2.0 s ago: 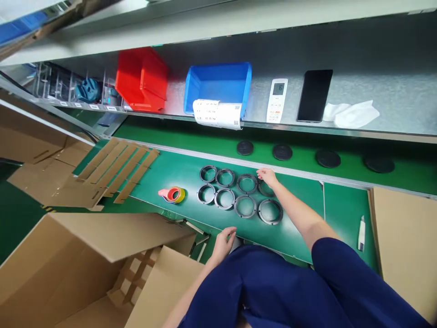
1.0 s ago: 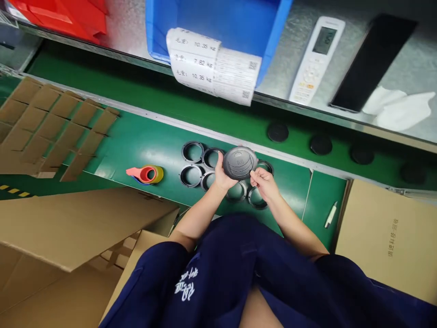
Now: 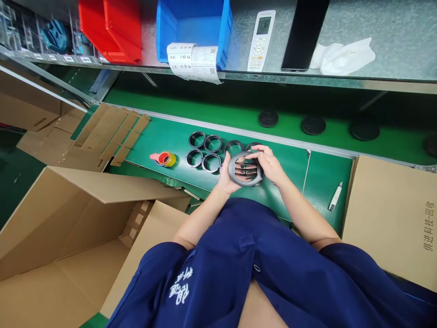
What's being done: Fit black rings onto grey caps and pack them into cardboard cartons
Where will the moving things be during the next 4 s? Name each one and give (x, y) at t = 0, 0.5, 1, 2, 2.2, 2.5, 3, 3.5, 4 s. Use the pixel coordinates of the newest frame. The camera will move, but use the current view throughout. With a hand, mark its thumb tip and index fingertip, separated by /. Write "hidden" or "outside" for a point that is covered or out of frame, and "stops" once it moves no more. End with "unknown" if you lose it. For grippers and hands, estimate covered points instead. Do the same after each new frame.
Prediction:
grey round vent cap: (246, 169) (243, 166) (239, 163) (244, 170) (245, 159) (254, 150) (279, 153) stops
grey round vent cap: (268, 118) (268, 118) (268, 118) (268, 118) (268, 118) (268, 118) (268, 118) (268, 118) (251, 112)
left hand: (228, 152)/(250, 154) (229, 152)/(246, 155) (229, 151)/(243, 154) (237, 155)/(250, 160) (236, 153)/(248, 162) (236, 163)/(239, 169) (229, 158)/(231, 162) (223, 147)/(225, 152) (227, 148)/(228, 152)
right hand: (258, 154)/(245, 159) (251, 169)/(242, 161) (242, 168)/(239, 154) (240, 185)/(238, 160) (239, 169)/(244, 146) (247, 160)/(255, 141) (262, 147)/(267, 137) (272, 129)/(279, 121) (257, 111)/(259, 118)

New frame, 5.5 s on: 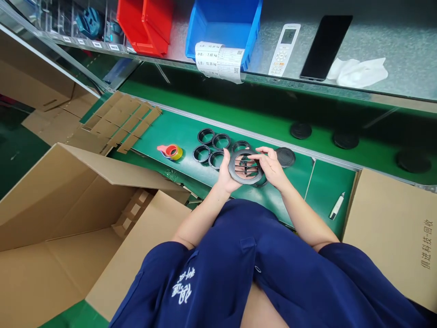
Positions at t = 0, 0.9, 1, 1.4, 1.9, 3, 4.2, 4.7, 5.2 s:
grey round vent cap: (246, 167) (256, 177) (255, 177) (254, 172) (259, 181) stops
grey round vent cap: (300, 130) (300, 130) (300, 130) (300, 130) (292, 123) (245, 172) (241, 148) (240, 144) (245, 147)
grey round vent cap: (345, 139) (345, 139) (345, 139) (345, 139) (345, 139) (345, 139) (345, 139) (345, 139) (304, 147)
left hand: (225, 148)/(250, 150) (227, 165)/(237, 170) (224, 166)/(235, 171) (219, 166)/(227, 167) (226, 157)/(231, 156) (225, 153)/(250, 155) (211, 163)/(223, 166) (211, 155)/(220, 157) (232, 148)/(237, 147)
right hand: (262, 157)/(249, 157) (248, 188)/(255, 166) (247, 183)/(254, 165) (251, 169)/(254, 158) (295, 119)/(301, 125) (256, 159)/(244, 164) (233, 158)/(237, 140) (238, 141)/(241, 132) unknown

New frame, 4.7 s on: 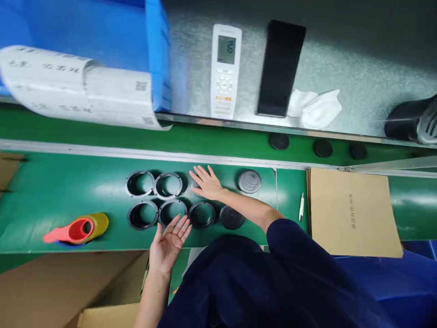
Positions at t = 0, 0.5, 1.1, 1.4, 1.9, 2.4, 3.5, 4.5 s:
grey round vent cap: (279, 141) (255, 165) (213, 205) (213, 215) (212, 219) (204, 229) (205, 209) (156, 283)
black plastic ring: (201, 215) (201, 215) (201, 215) (201, 215) (201, 215) (201, 215) (206, 220) (150, 304)
left hand: (163, 224)/(178, 215) (191, 203)/(198, 197) (196, 222)/(221, 210) (188, 252)/(216, 240) (178, 266)/(210, 244) (187, 251)/(205, 238) (221, 236)/(212, 209) outside/(120, 322)

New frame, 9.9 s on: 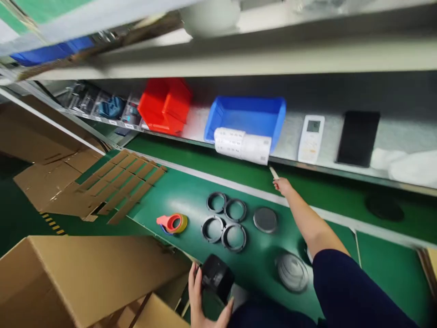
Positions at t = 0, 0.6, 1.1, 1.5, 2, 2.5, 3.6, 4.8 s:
grey round vent cap: (265, 220) (265, 220) (265, 220) (265, 220) (265, 220) (265, 220) (118, 299) (129, 279)
grey round vent cap: (216, 275) (245, 304) (268, 311) (272, 315) (272, 324) outside (104, 321) (126, 289)
black plastic ring: (218, 275) (250, 305) (276, 313) (279, 316) (277, 326) outside hidden hidden
white utility knife: (274, 175) (340, 214) (376, 245) (377, 261) outside stops
left hand: (230, 304)/(202, 278) outside/(228, 289) outside/(256, 288) outside/(258, 294) outside/(258, 301) outside/(245, 313) (113, 326)/(98, 312) (136, 309)/(134, 300)
right hand: (273, 180)/(275, 181) (339, 225)/(339, 224) (388, 253)/(368, 248) (382, 261)/(379, 268) (408, 302)/(416, 300) (276, 260)/(275, 242) (108, 323)/(122, 283) (127, 322)/(135, 312)

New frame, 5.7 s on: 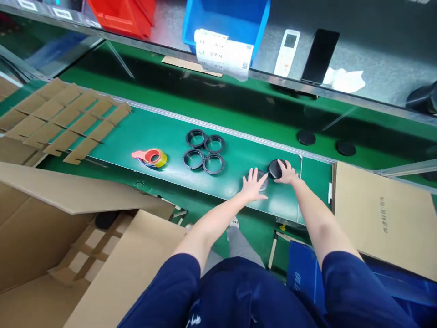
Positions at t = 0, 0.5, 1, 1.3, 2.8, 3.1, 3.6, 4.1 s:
grey round vent cap: (275, 169) (270, 167) (78, 249) (87, 246) (91, 242) (91, 242) hidden hidden
grey round vent cap: (259, 181) (237, 197) (55, 275) (70, 269) (74, 265) (74, 265) hidden hidden
left hand: (264, 199)/(264, 176) (245, 212)/(239, 182) (81, 264)/(48, 267) (89, 258)/(66, 262) (106, 260)/(113, 252) (102, 246)/(106, 244) (273, 235)/(272, 226) (323, 242)/(316, 238)
right hand: (274, 179)/(279, 162) (264, 177)/(272, 159) (95, 259)/(77, 232) (99, 252)/(86, 237) (91, 276)/(97, 272) (144, 256)/(144, 250) (321, 240)/(314, 232) outside

